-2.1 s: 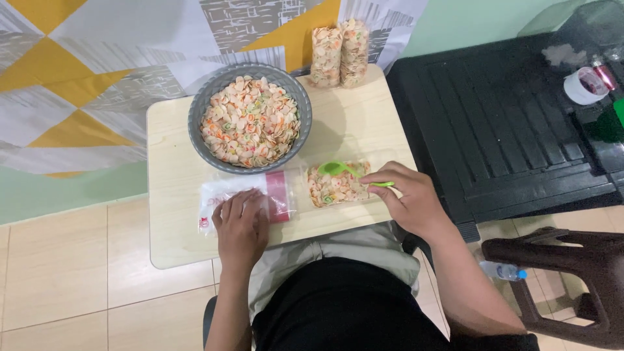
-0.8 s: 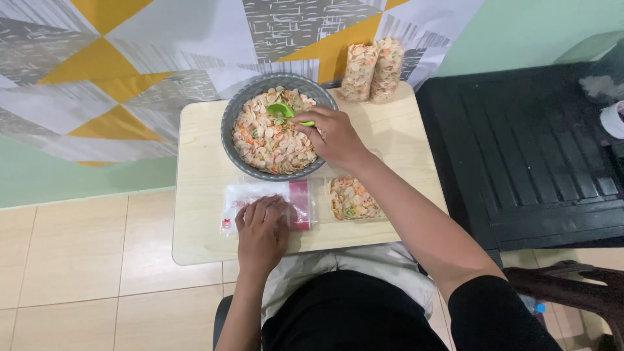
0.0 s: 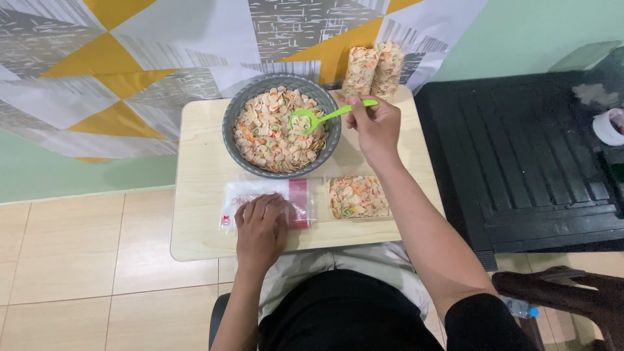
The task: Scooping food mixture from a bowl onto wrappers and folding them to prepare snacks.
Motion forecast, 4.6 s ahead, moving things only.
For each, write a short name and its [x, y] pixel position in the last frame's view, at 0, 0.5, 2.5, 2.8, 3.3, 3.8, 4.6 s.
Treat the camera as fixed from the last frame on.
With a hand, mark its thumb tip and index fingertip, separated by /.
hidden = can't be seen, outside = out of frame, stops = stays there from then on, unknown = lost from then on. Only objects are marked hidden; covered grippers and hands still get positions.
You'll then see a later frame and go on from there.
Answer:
green plastic spoon: [328, 116] [384, 176] [301, 127] [317, 127] [320, 125] [376, 153] [369, 150]
right hand: [354, 98]/[348, 101] [409, 177]/[404, 186] [310, 126]/[306, 124] [325, 119]/[321, 119] [338, 111]/[333, 113] [409, 144]/[401, 146] [389, 163]/[383, 156]

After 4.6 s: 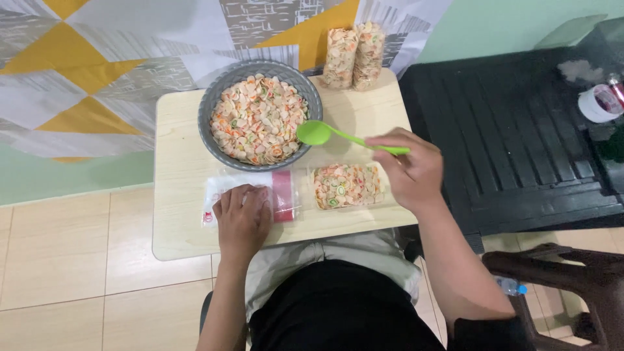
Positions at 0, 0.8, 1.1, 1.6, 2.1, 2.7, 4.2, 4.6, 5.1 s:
green plastic spoon: [349, 137] [254, 123] [289, 107] [302, 117] [341, 131] [360, 177] [307, 114] [309, 117] [364, 149]
right hand: [369, 150]/[363, 143] [274, 133]/[265, 132] [292, 110]/[288, 111] [321, 97]/[317, 100] [374, 114]/[365, 113] [379, 181]/[369, 183] [326, 100]/[320, 101] [333, 99]/[326, 101] [389, 134]/[381, 137]

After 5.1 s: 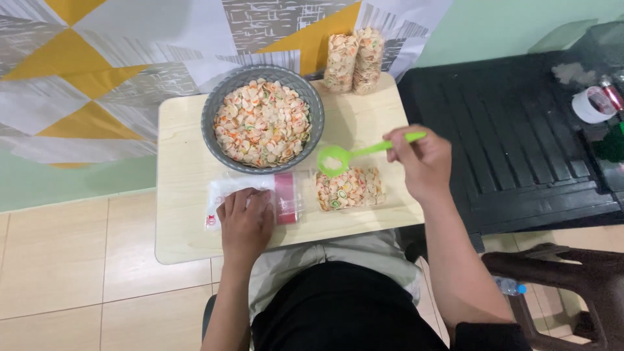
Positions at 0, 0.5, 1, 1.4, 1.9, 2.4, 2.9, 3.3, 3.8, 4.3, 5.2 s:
green plastic spoon: [367, 150] [374, 177] [373, 158] [294, 145] [292, 123] [288, 130] [317, 127] [370, 162] [370, 177] [345, 144] [296, 130]
right hand: [391, 135]/[384, 138] [391, 184]/[379, 183] [391, 167]/[382, 162] [304, 144]/[298, 140] [298, 114]/[296, 115] [292, 125]/[289, 126] [347, 109]/[339, 111] [390, 166]/[383, 165] [386, 186]/[375, 186] [359, 160]/[353, 151] [301, 122]/[298, 124]

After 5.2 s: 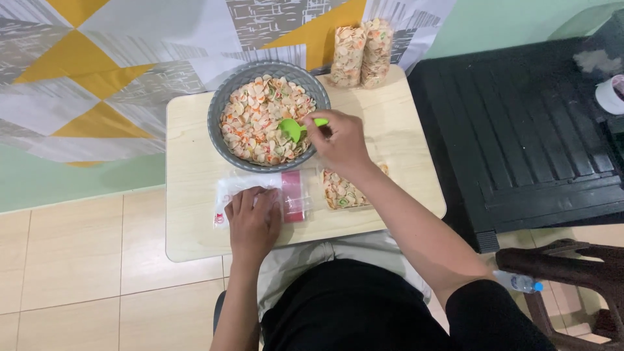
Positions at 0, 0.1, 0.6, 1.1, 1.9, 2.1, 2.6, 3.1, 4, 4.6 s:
green plastic spoon: [301, 128] [306, 124] [337, 124] [382, 170] [344, 135] [299, 147] [311, 122] [322, 122] [382, 169] [380, 167]
right hand: [306, 120]/[303, 122] [320, 112]/[314, 115] [369, 105]/[361, 107] [399, 179]/[388, 177] [362, 153]/[355, 145] [314, 152]/[306, 145] [315, 118]/[312, 119] [339, 106]/[333, 110] [401, 181]/[392, 177] [396, 180]/[385, 177]

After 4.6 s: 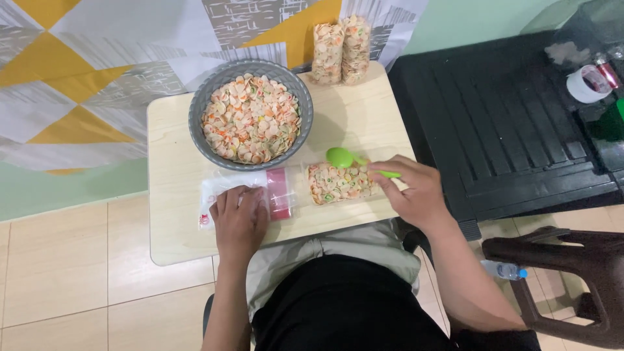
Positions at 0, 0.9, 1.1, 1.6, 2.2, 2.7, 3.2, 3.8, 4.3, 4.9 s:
green plastic spoon: [361, 161] [264, 143] [278, 134] [283, 129] [302, 117] [338, 128] [359, 159] [372, 167] [314, 130] [240, 119]
right hand: [376, 172]/[366, 170] [287, 155]/[275, 147] [285, 138]/[275, 134] [288, 123]/[285, 126] [319, 105]/[313, 105] [373, 108]/[363, 110] [377, 167]/[367, 165] [386, 166]/[381, 167] [332, 142]/[322, 136] [258, 137]/[241, 134]

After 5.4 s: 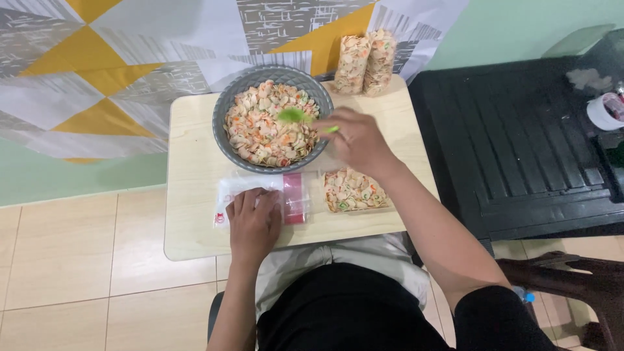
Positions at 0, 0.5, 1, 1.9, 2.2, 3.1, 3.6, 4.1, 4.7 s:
green plastic spoon: [305, 119] [324, 122] [334, 117] [333, 122] [351, 128] [406, 183] [356, 133] [311, 119] [327, 125]
right hand: [327, 130]/[311, 129] [336, 119]/[331, 116] [348, 115]/[344, 113] [352, 114]/[347, 113] [387, 116]/[378, 113] [421, 183]/[411, 184] [373, 145]/[370, 137] [314, 117]/[312, 115] [339, 116]/[333, 117]

